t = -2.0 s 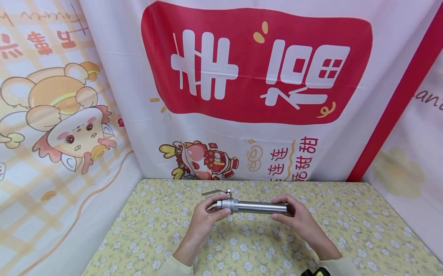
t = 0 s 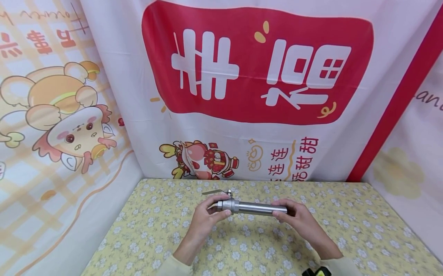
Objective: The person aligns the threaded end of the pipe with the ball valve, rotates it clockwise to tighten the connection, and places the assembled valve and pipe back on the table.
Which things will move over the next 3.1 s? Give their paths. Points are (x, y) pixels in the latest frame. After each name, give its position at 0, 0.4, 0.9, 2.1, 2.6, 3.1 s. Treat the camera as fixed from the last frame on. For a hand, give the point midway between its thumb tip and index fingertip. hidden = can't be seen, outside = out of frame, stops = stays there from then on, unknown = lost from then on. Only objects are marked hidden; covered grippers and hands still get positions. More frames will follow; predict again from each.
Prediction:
metal ball valve with lever handle: (228, 204) (228, 205) (228, 206) (251, 205) (262, 208) hidden
silver threaded steel pipe: (263, 209) (263, 210) (262, 212) (281, 220) (288, 226) hidden
left hand: (227, 203) (227, 204) (228, 206) (250, 207) (259, 210) unknown
right hand: (268, 207) (267, 207) (266, 210) (283, 223) (290, 233) unknown

